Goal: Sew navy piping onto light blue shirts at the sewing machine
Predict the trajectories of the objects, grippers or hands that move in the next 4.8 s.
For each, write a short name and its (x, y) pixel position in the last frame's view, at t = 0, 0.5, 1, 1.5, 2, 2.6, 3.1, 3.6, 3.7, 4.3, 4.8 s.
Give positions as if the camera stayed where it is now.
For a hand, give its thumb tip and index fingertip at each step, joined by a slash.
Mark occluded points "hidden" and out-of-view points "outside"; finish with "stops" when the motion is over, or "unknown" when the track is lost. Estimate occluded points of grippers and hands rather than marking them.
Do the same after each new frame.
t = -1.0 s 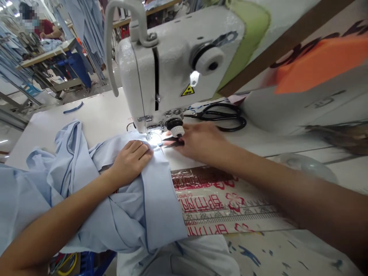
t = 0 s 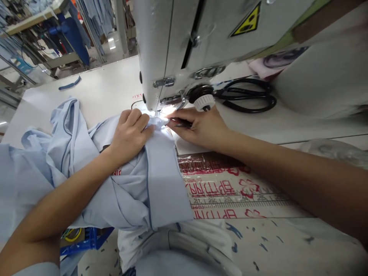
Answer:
light blue shirt with navy piping: (110, 172) (112, 171) (112, 170) (110, 176) (107, 170) (107, 170) (105, 175) (110, 175) (110, 176) (107, 178) (101, 180)
small dark thread snips: (179, 123) (181, 123) (181, 121) (170, 149) (165, 149) (164, 147) (170, 139) (162, 136) (163, 140) (167, 136) (173, 138)
left hand: (154, 126)/(153, 129) (154, 128)/(152, 129) (155, 128)/(150, 132) (144, 133)/(142, 139) (142, 131)/(140, 139) (141, 133)/(141, 138) (153, 148)/(159, 139) (142, 138)/(150, 128) (142, 139)/(151, 129) (151, 155)/(161, 152) (153, 158)/(157, 159)
right hand: (168, 122)/(162, 120) (169, 121)/(161, 119) (171, 120)/(164, 121) (170, 139)/(162, 137) (172, 134)/(159, 130) (172, 135)/(156, 128) (175, 131)/(164, 128) (164, 136)/(161, 132) (168, 131)/(163, 130) (169, 133)/(162, 127) (177, 132)/(160, 125)

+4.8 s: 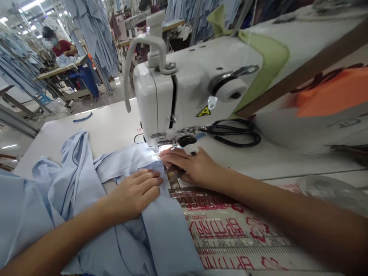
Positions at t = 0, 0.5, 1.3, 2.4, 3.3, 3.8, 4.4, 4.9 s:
light blue shirt with navy piping: (106, 215) (111, 200) (107, 217) (104, 209) (106, 198) (112, 202) (112, 202) (114, 200)
small dark thread snips: (174, 171) (172, 177) (172, 166) (172, 184) (180, 170) (173, 150) (172, 153) (171, 153)
left hand: (156, 192)/(160, 193) (158, 189)/(163, 189) (157, 198)/(164, 197) (165, 194)/(168, 196) (150, 175)/(163, 160) (154, 170)/(163, 160) stops
right hand: (177, 165)/(161, 158) (167, 167)/(159, 165) (171, 165)/(163, 157) (172, 171)/(161, 173) (181, 165)/(175, 165) (179, 152)/(180, 151) (181, 148)/(185, 157) (183, 152)/(176, 155)

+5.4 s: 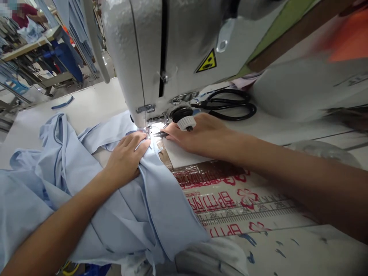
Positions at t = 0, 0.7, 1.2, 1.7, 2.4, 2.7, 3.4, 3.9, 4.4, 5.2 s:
small dark thread snips: (162, 134) (163, 136) (162, 139) (162, 140) (159, 138) (156, 139) (160, 138) (159, 138) (161, 137) (190, 185)
left hand: (144, 156)/(153, 143) (147, 153)/(154, 143) (142, 155)/(153, 146) (143, 155)/(152, 146) (142, 155)/(152, 148) (140, 157)/(152, 143) (139, 155)/(147, 140) (141, 152)/(151, 146) (143, 151)/(142, 155) (148, 169)/(156, 168)
right hand: (172, 134)/(172, 135) (175, 131)/(173, 137) (176, 136)/(171, 137) (176, 136)/(171, 138) (170, 137)/(168, 140) (164, 136)/(163, 143) (173, 135)/(170, 140) (170, 133)/(168, 140) (169, 137)/(166, 139) (179, 171)/(171, 176)

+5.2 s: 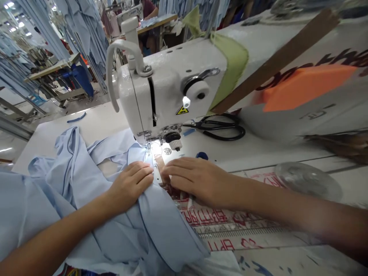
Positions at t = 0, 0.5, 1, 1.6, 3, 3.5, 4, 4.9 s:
light blue shirt with navy piping: (106, 205) (109, 201) (111, 202) (113, 203) (100, 224) (97, 221) (110, 208) (78, 227)
small dark thread snips: (184, 197) (172, 182) (175, 187) (175, 189) outside outside outside hidden
left hand: (148, 180)/(155, 180) (152, 180)/(158, 180) (143, 167)/(148, 168) (147, 168)/(152, 167) (72, 194)/(79, 189) (132, 223)/(130, 220) (126, 195)/(130, 193) (136, 265)/(149, 253)
right hand: (174, 183)/(168, 188) (168, 170)/(162, 173) (166, 175)/(164, 176) (165, 176)/(164, 177) (192, 259)/(183, 257) outside outside (117, 221)/(90, 220)

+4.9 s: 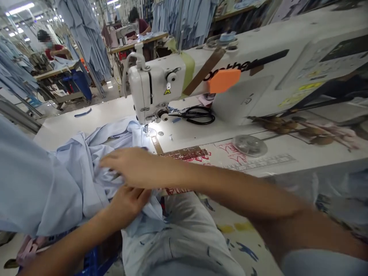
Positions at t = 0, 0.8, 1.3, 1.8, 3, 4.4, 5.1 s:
light blue shirt with navy piping: (103, 169) (110, 166) (110, 166) (111, 165) (113, 156) (105, 149) (108, 139)
small dark thread snips: hidden (172, 157) (169, 159) (169, 160) (166, 146) hidden (156, 145)
left hand: (143, 192)/(151, 188) (152, 188)/(153, 188) (151, 199)/(152, 198) (149, 195)/(151, 200) (138, 153)/(147, 152) (144, 155)/(144, 157) (140, 144)/(146, 139)
right hand: (130, 164)/(111, 165) (166, 150)/(154, 150) (163, 155)/(151, 152) (163, 154)/(152, 152) (163, 137)/(155, 141) unknown

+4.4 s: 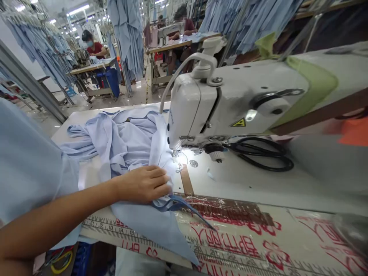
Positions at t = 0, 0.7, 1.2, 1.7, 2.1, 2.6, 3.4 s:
light blue shirt with navy piping: (118, 165) (124, 153) (127, 156) (129, 156) (129, 162) (130, 157) (124, 160)
small dark thread snips: hidden (182, 173) hidden hidden hidden (198, 179) (214, 178)
left hand: (164, 190)/(164, 190) (162, 171)/(172, 167) (167, 180)/(175, 179) (171, 184)/(170, 185) (178, 190)/(177, 192) (178, 185)/(177, 185) (167, 183)/(182, 178)

